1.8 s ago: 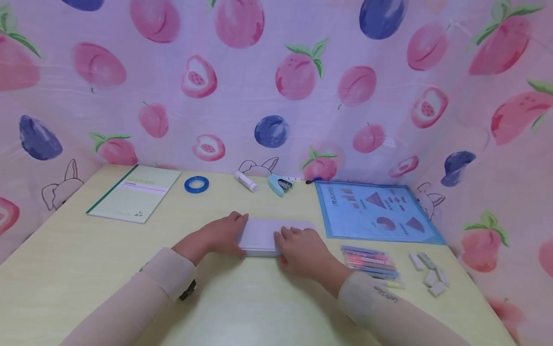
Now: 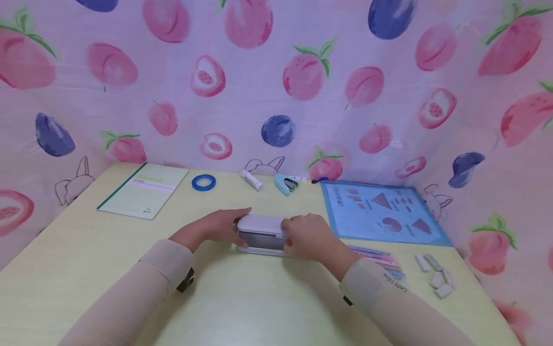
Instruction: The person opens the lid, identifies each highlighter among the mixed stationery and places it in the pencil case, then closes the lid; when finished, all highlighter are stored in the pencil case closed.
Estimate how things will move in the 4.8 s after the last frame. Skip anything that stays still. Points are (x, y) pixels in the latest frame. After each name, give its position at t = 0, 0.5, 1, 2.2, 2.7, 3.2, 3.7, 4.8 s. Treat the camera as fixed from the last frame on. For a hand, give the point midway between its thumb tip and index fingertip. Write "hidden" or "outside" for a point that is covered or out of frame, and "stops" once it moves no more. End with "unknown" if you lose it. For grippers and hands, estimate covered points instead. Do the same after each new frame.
pale lilac pencil case: (276, 235) (280, 230) (280, 224) stops
blue highlighter: (367, 250) (367, 250) (367, 250) (367, 250) (369, 247) (354, 232) (307, 221) (266, 230)
right hand: (286, 232) (302, 202) (305, 204) (378, 249) (377, 248) (362, 229) (318, 217) (283, 230)

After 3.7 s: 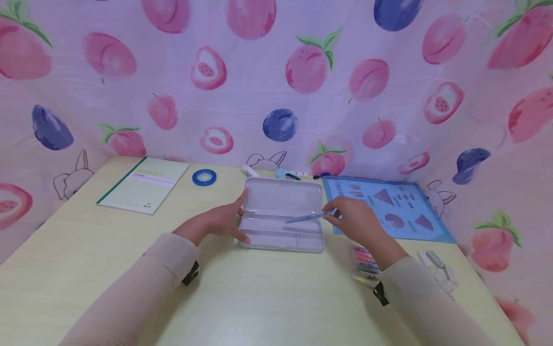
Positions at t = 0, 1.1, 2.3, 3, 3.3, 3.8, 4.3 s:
blue highlighter: (309, 217) (267, 226) stops
pink highlighter: (361, 250) (361, 250) (361, 250) (374, 249) (366, 243) (347, 228) (298, 214)
right hand: (320, 214) (285, 226) (375, 251) (380, 251) (374, 244) (347, 221) (304, 207)

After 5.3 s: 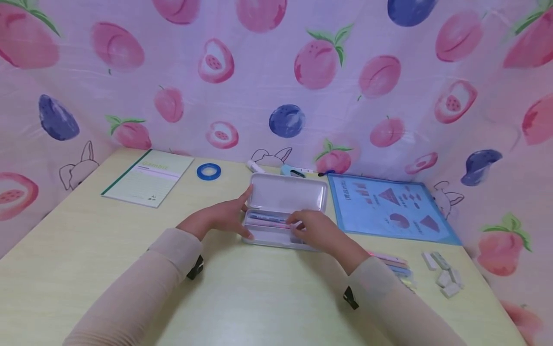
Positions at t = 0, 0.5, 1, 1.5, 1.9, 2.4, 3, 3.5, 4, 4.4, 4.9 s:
peach and white highlighter: (387, 258) (387, 258) (387, 258) (387, 258) (381, 252) (367, 236) (329, 207) (284, 215) (275, 216) (272, 222) (271, 221)
right hand: (287, 224) (315, 228) (362, 240) (385, 252) (386, 252) (373, 231) (332, 199) (295, 209) (287, 214) (289, 217) (316, 227)

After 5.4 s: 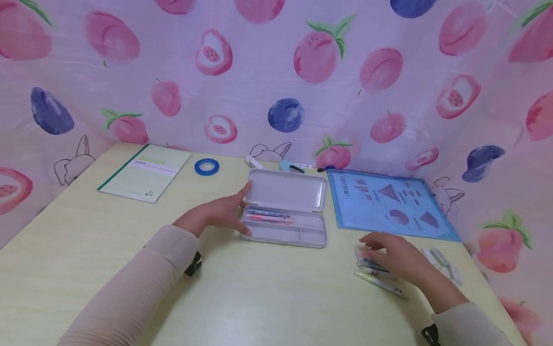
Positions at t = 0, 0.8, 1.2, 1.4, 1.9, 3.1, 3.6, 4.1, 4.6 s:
coral and white highlighter: (367, 254) (377, 256) (374, 250) (366, 240) (344, 222) (276, 216) (271, 219) stops
right hand: (354, 241) (379, 254) (371, 247) (362, 239) (337, 216) (290, 213) (283, 219) (325, 229) (376, 254)

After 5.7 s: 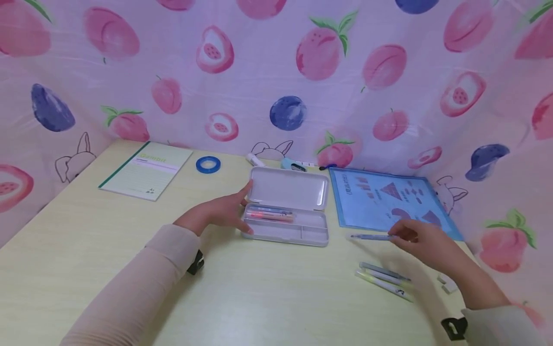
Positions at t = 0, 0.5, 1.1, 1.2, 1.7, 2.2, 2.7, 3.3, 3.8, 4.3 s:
lavender-blue highlighter: (374, 237) (332, 208) (283, 207) (281, 207) (274, 210) stops
right hand: (380, 235) (339, 203) (301, 204) (299, 205) (292, 215) (319, 226) (364, 253) (397, 271) (397, 272) (396, 267)

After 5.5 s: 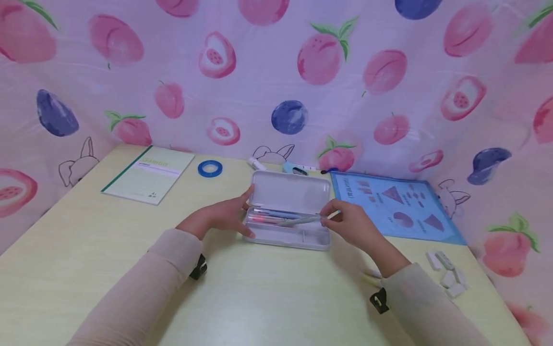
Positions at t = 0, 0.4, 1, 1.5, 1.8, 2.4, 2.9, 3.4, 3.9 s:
yellow and white highlighter: (386, 278) (386, 278) (386, 278) (386, 278) (388, 279) (374, 252) (310, 215) (299, 214) (297, 218)
right hand: (317, 216) (317, 223) (350, 247) (392, 270) (396, 277) (381, 244) (326, 207) (312, 213) (311, 217)

